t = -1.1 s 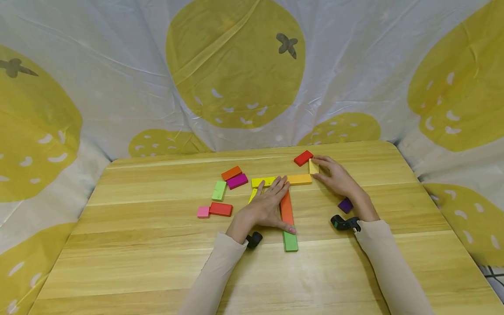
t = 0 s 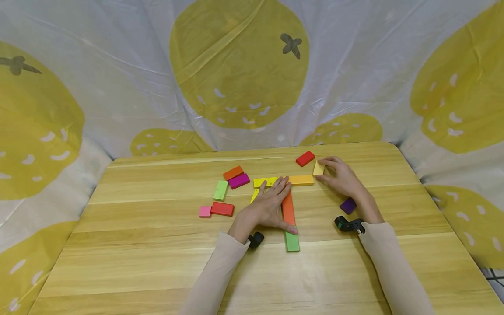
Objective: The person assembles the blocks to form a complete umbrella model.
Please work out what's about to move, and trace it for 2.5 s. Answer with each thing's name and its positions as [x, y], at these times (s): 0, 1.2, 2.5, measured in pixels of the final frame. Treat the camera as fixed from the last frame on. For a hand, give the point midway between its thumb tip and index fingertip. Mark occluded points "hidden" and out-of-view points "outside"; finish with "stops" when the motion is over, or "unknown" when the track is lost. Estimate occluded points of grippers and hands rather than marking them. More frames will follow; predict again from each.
right hand: [313, 169] [312, 169] [300, 158]

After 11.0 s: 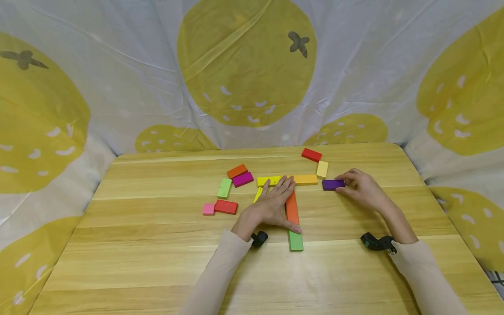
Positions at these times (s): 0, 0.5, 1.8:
dark purple block: [334, 185] [334, 185] [290, 151]
right hand: [332, 185] [333, 185] [287, 150]

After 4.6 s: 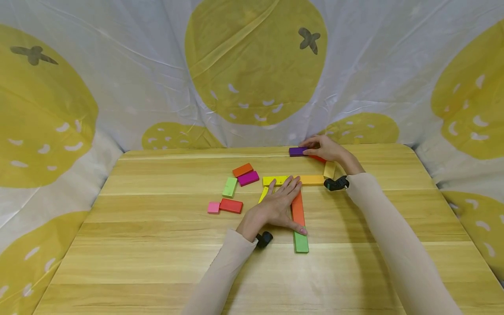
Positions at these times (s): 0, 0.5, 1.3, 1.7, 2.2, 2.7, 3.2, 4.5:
right hand: [297, 149] [298, 149] [307, 146] [317, 153] [322, 160] [323, 164] unknown

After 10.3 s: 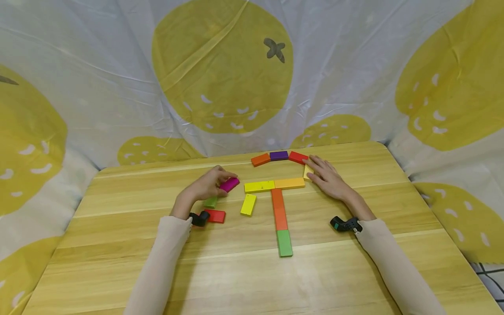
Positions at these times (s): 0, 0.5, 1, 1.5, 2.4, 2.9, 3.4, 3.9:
magenta block: [229, 185] [229, 184] [231, 182] [234, 178] [243, 171] stops
left hand: [227, 187] [226, 185] [228, 184] [228, 179] [237, 172] stops

